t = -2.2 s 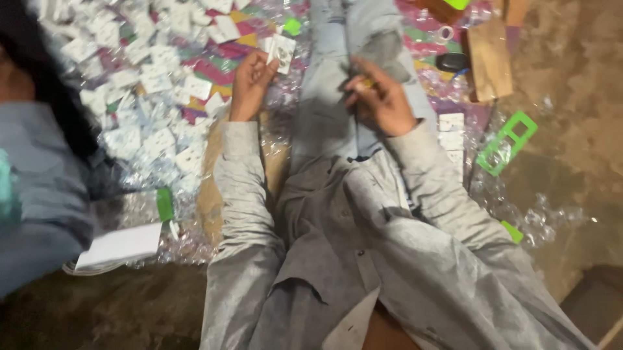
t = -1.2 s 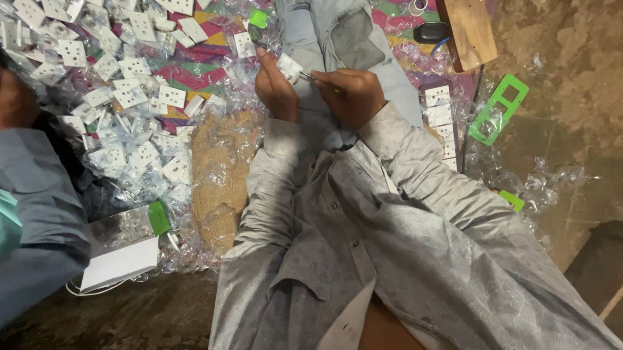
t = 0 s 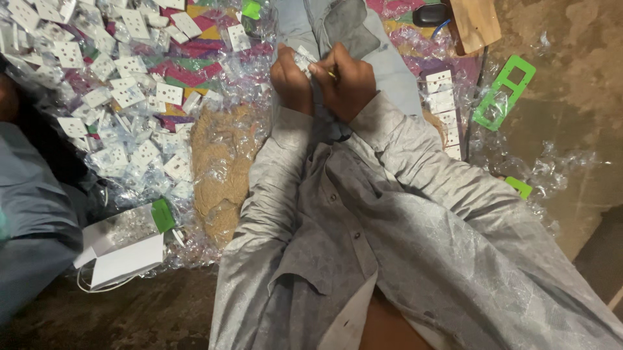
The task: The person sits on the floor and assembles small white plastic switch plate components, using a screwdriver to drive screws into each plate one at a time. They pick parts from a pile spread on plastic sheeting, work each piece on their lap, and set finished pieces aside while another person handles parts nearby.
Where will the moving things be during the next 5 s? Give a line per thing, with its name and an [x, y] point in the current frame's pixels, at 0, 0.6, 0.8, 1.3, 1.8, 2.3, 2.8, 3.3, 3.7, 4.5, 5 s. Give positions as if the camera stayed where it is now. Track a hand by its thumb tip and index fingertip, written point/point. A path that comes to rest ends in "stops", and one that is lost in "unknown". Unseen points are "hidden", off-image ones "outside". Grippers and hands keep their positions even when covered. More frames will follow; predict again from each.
yellow-handled screwdriver: [329, 73] [341, 73] [323, 76] [378, 26] [345, 61] [386, 35] [402, 29] [391, 35] [343, 60] [341, 65] [350, 51]
white plastic socket plate: [304, 60] [309, 61] [316, 65] [296, 70] [318, 70] [332, 76] [324, 74] [324, 72] [316, 58] [309, 68] [307, 57]
left hand: [281, 47]/[305, 63] [293, 37]/[306, 53] [302, 47]/[315, 52] [294, 49]/[304, 75] [295, 51]/[316, 70] [328, 64]/[321, 63] [307, 60]/[315, 72] [303, 54]/[317, 72] [298, 53]/[304, 62] [284, 43]/[309, 75] [292, 43]/[322, 49]
right hand: [311, 64]/[328, 68] [317, 70]/[342, 79] [318, 73]/[340, 79] [376, 24]/[361, 34] [318, 58]/[331, 50] [365, 31]/[383, 36] [379, 20]/[399, 28] [385, 35]/[388, 4] [319, 63]/[329, 48] [326, 60]/[327, 70] [331, 45]/[322, 50]

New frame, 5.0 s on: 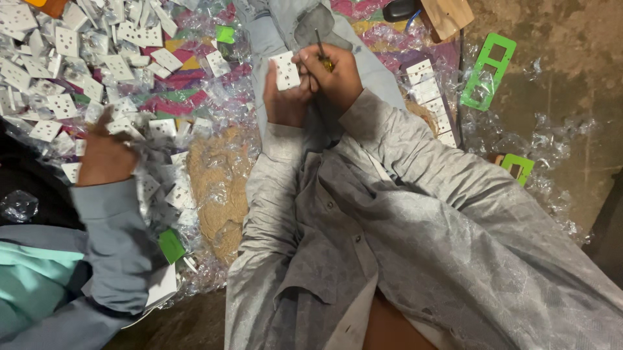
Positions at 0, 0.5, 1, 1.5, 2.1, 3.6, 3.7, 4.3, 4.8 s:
yellow-handled screwdriver: [324, 58] [322, 56] [312, 56] [332, 53] hidden hidden hidden hidden hidden
white plastic socket plate: [284, 71] [290, 74] [276, 86] [296, 76] [256, 80] [290, 71] [291, 66] [286, 50] [277, 56]
left hand: [267, 60]/[298, 61] [267, 61]/[293, 53] [255, 63]/[279, 72] [271, 59]/[299, 50] [246, 67]/[251, 62] [293, 60]/[294, 50] [280, 50]/[292, 42] [246, 23]/[276, 15] [199, 45]/[226, 34]
right hand: [304, 55]/[297, 62] [304, 57]/[297, 62] [305, 56]/[304, 69] [310, 45]/[325, 52] [302, 85]/[306, 80] [288, 82]/[290, 67] [288, 80]/[298, 65] [257, 81]/[269, 76] [167, 249]/[148, 247]

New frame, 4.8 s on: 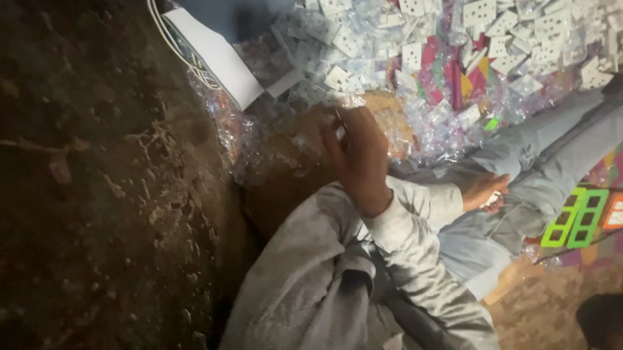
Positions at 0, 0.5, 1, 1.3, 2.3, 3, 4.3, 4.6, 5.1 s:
yellow-handled screwdriver: hidden hidden hidden hidden hidden hidden [466, 211] [490, 242] [484, 238]
white plastic socket plate: [494, 199] [494, 197] [491, 196] [491, 194] hidden [484, 173] hidden hidden hidden
white plastic socket plate: hidden hidden hidden hidden hidden hidden hidden [490, 191] [475, 210]
left hand: [505, 128]/[508, 149] [482, 21]/[470, 24] outside outside [527, 59]/[538, 83] [466, 137]/[492, 166] [444, 69]/[438, 56] [491, 197]/[495, 192] [493, 193]/[480, 200]
right hand: [325, 126]/[331, 107] [288, 103]/[287, 85] [284, 99]/[281, 77] [293, 99]/[288, 80] [493, 154]/[504, 151] [526, 189]/[513, 190] [461, 207]/[468, 192] [485, 245]/[506, 234] [482, 245]/[495, 238]

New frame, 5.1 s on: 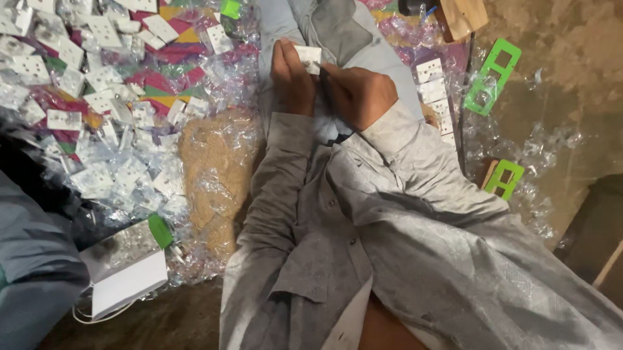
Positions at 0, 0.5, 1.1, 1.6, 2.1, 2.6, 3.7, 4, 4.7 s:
yellow-handled screwdriver: [331, 66] [329, 69] [324, 75] [355, 57] [351, 69] [365, 52] [327, 67] [327, 70] [368, 41]
white plastic socket plate: [307, 59] [307, 59] [304, 67] [308, 64] [315, 63] [319, 65] [319, 58] [298, 54] [307, 52]
left hand: [283, 40]/[299, 47] [284, 49]/[296, 54] [287, 49]/[303, 68] [281, 45]/[307, 60] [287, 50]/[313, 58] [290, 46]/[319, 57] [261, 37]/[284, 47] [278, 34]/[304, 50] [284, 41]/[303, 49]
right hand: [329, 81]/[323, 64] [327, 73]/[337, 74] [316, 85]/[331, 74] [334, 58]/[342, 49] [337, 61]/[337, 53] [344, 57]/[346, 55] [331, 62]/[336, 64] [323, 69]/[324, 65] [349, 40]/[367, 42]

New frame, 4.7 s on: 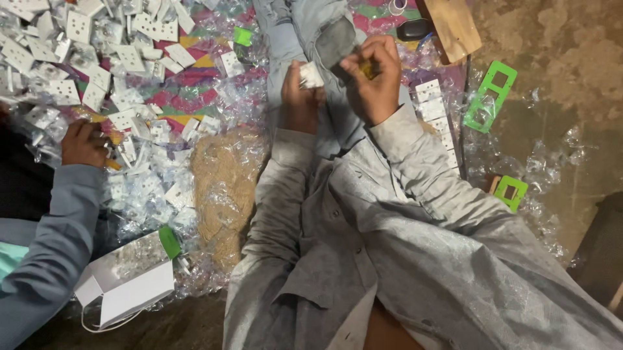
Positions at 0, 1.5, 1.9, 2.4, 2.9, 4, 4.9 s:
yellow-handled screwdriver: [366, 66] [327, 93] [335, 86] [331, 96] hidden [327, 86] [377, 55]
white plastic socket plate: [311, 76] [306, 76] [316, 75] [307, 86] [318, 98] [315, 82] [303, 91]
left hand: [290, 67]/[307, 73] [285, 69]/[300, 67] [305, 68]/[308, 66] [284, 71]/[305, 85] [330, 89]/[335, 86] [297, 72]/[310, 80] [275, 88]/[300, 85]
right hand: [348, 65]/[365, 67] [324, 98]/[331, 92] [325, 88]/[341, 82] [314, 88]/[331, 88] [323, 79]/[339, 95] [330, 88]/[332, 82] [358, 45]/[354, 52]

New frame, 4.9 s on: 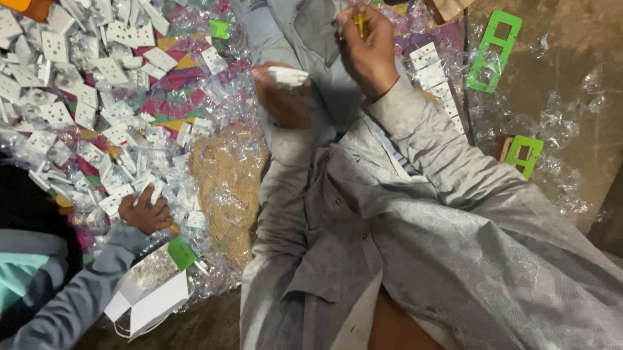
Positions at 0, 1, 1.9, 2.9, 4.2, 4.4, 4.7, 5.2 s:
yellow-handled screwdriver: [361, 24] [330, 64] [317, 75] [331, 61] [347, 38] [345, 40] [339, 50] [339, 47]
white plastic socket plate: [288, 77] [300, 73] [305, 80] [313, 82] [304, 58] [298, 59] stops
left hand: [258, 78]/[285, 70] [270, 56]/[300, 60] [271, 59]/[308, 69] [275, 51]/[314, 68] [310, 57]/[320, 47] [296, 58]/[306, 48] [298, 56]/[309, 51] [308, 59]/[315, 51]
right hand: [339, 17]/[336, 25] [307, 87]/[313, 63] [322, 60]/[325, 65] [320, 59]/[323, 51] [324, 36]/[328, 33] [330, 43]/[332, 35] [334, 51]/[324, 43] [321, 53]/[327, 42]

